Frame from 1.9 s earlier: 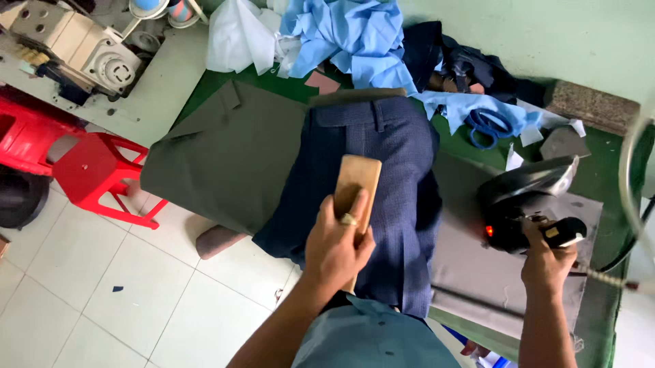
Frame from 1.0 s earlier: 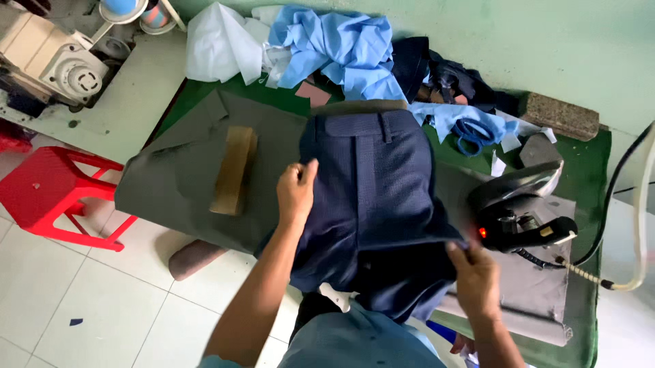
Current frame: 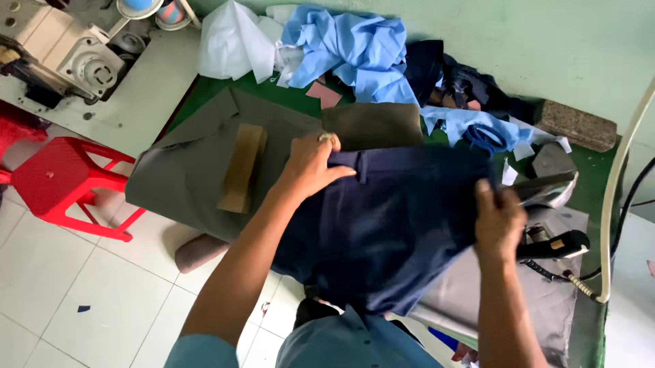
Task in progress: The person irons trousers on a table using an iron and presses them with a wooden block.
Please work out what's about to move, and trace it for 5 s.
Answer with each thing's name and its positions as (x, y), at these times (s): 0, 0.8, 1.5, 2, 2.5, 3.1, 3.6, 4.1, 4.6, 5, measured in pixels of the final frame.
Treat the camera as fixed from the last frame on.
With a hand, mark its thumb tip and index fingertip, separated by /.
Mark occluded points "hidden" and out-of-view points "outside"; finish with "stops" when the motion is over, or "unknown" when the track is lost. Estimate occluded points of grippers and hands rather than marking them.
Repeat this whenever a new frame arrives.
navy blue trousers: (384, 220) (378, 208) (336, 207) stops
black and silver steam iron: (542, 215) (542, 215) (501, 228) (393, 127) (392, 183) (343, 237) (362, 157) (365, 121) (394, 140) (390, 128)
left hand: (352, 176)/(336, 150) (384, 168)/(380, 134) (383, 215)/(375, 187) (364, 196)/(348, 167) (345, 192)/(330, 162) (283, 234)/(254, 210) (373, 252)/(363, 223) (351, 187)/(348, 163) (339, 118)/(335, 114) (335, 114)/(333, 121)
right hand: (477, 186)/(481, 197) (375, 274)/(378, 239) (497, 176)/(511, 207) (374, 65)/(403, 77) (369, 136)/(402, 151) (293, 235)/(333, 226) (336, 117)/(372, 123) (346, 63)/(373, 82) (381, 80)/(417, 94) (369, 68)/(403, 85)

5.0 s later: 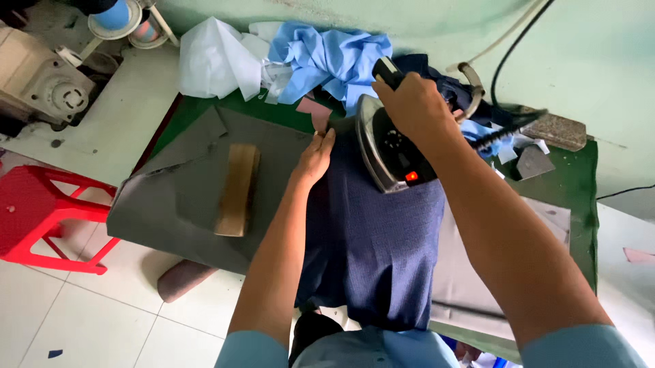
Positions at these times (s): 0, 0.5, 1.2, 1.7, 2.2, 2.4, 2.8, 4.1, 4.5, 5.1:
navy blue trousers: (374, 225) (374, 225) (374, 225) (374, 225) (374, 225) (374, 225) (374, 225) (374, 225) (413, 234) (378, 239)
black and silver steam iron: (397, 141) (409, 172) (365, 140) (361, 124) (440, 165) (461, 191) (510, 250) (515, 216) stops
wooden pressing block: (236, 190) (236, 190) (236, 190) (267, 219) (366, 170) (374, 144) (390, 116) (245, 198) stops
left hand: (336, 128)/(330, 134) (333, 132)/(328, 136) (271, 146)/(254, 136) (262, 204)/(269, 205) (384, 167)/(361, 132) (391, 138)/(372, 103) (408, 107)/(385, 78) (289, 185)/(283, 187) (324, 198)/(316, 217) (312, 200)/(300, 186)
right hand: (372, 83)/(404, 98) (387, 124)/(419, 129) (337, 84)/(363, 110) (323, 78)/(352, 92) (410, 114)/(442, 119) (438, 137)/(462, 144) (487, 221)/(512, 230) (453, 266)/(439, 272) (462, 249)/(455, 256) (430, 265)/(435, 239)

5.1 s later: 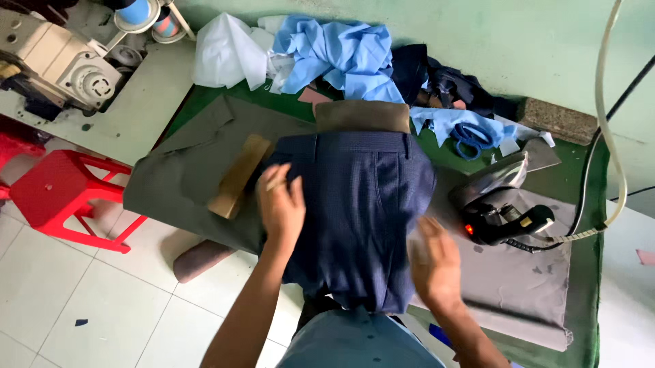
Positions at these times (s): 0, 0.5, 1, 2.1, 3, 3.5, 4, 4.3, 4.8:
black and silver steam iron: (498, 202) (498, 202) (498, 202) (498, 202) (378, 200) (360, 132) (403, 245) (424, 260) (434, 166)
left hand: (297, 180)/(287, 166) (391, 166)/(394, 144) (401, 161)/(393, 148) (357, 166)/(357, 151) (338, 212)/(324, 193) (357, 243)/(351, 220) (334, 161)/(325, 136) (358, 159)/(340, 128) (343, 142)/(324, 120)
right hand: (409, 248)/(416, 223) (410, 208)/(430, 183) (434, 200)/(423, 198) (466, 233)/(522, 227) (348, 160)/(379, 168) (329, 78)/(360, 105) (380, 227)/(410, 225) (411, 244)/(439, 239) (415, 114)/(448, 146)

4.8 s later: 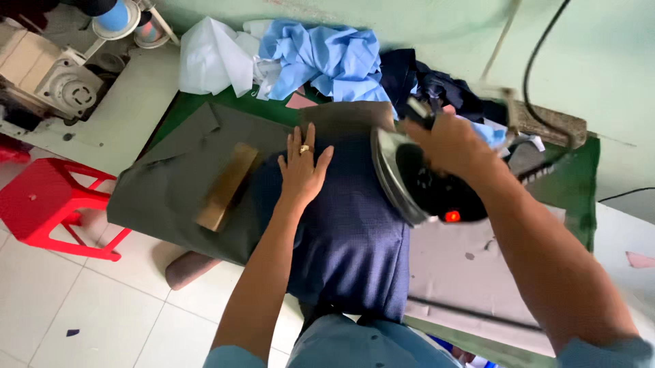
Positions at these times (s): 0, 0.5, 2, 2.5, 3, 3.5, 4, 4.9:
navy blue trousers: (343, 220) (343, 220) (343, 220) (343, 220) (343, 220) (327, 226) (308, 282) (277, 266)
black and silver steam iron: (422, 176) (435, 184) (510, 192) stops
wooden pressing block: (227, 187) (229, 183) (410, 195) (374, 304) (208, 183) stops
brown padded pressing stand: (346, 119) (346, 119) (346, 119) (346, 119) (346, 119) (346, 119) (346, 119) (246, 67)
left hand: (329, 150)/(310, 127) (240, 185)/(224, 176) (427, 204)/(421, 163) (367, 324)/(377, 308) (220, 192)/(208, 162) (267, 173)/(273, 159) (222, 272)/(226, 268) (252, 324)/(245, 318)
right hand: (402, 122)/(436, 154) (413, 133)/(440, 157) (513, 205)/(531, 210) (509, 208)/(518, 210) (473, 222)/(521, 225) (353, 158)/(360, 129) (422, 241)/(421, 236) (279, 66)/(292, 34)

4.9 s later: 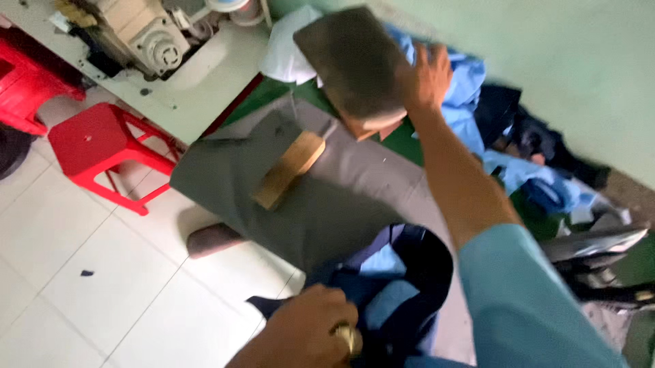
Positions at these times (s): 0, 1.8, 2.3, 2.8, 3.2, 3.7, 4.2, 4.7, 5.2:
navy blue trousers: (389, 296) outside outside (459, 267) (406, 234) (407, 239) (409, 242) (416, 239) (469, 211)
brown padded pressing stand: (356, 70) (378, 103) stops
left hand: (346, 348)/(340, 340) outside outside (397, 110)/(380, 65) (328, 258)/(328, 231) (358, 248)/(361, 216) (330, 177)/(318, 171) (358, 164)/(349, 163) (349, 59)/(338, 66)
right hand: (393, 77)/(418, 49) outside unknown

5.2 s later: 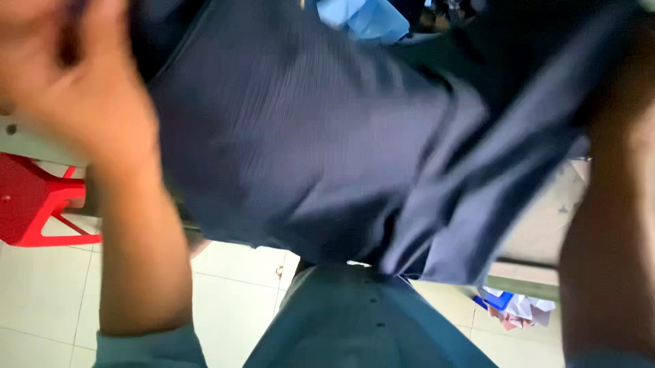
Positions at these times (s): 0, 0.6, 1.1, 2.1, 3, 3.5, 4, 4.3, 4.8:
navy blue trousers: (379, 143) (363, 156) (368, 159) (380, 167) (379, 173) (379, 177) (379, 174) stops
left hand: (112, 4)/(102, 24) (352, 219)/(356, 230) (333, 190)/(328, 194) (253, 208)/(239, 211) (257, 224)/(247, 233) (308, 218)/(294, 188) (279, 195)/(271, 178) (353, 229)/(349, 189) (380, 273)/(386, 247)
right hand: (621, 34)/(622, 42) (464, 240)/(473, 250) (499, 225)/(497, 238) (370, 228)/(367, 228) (377, 254)/(387, 264) (355, 245)/(367, 204) (406, 233)/(413, 218) (433, 214)/(474, 195) (440, 206)/(480, 181)

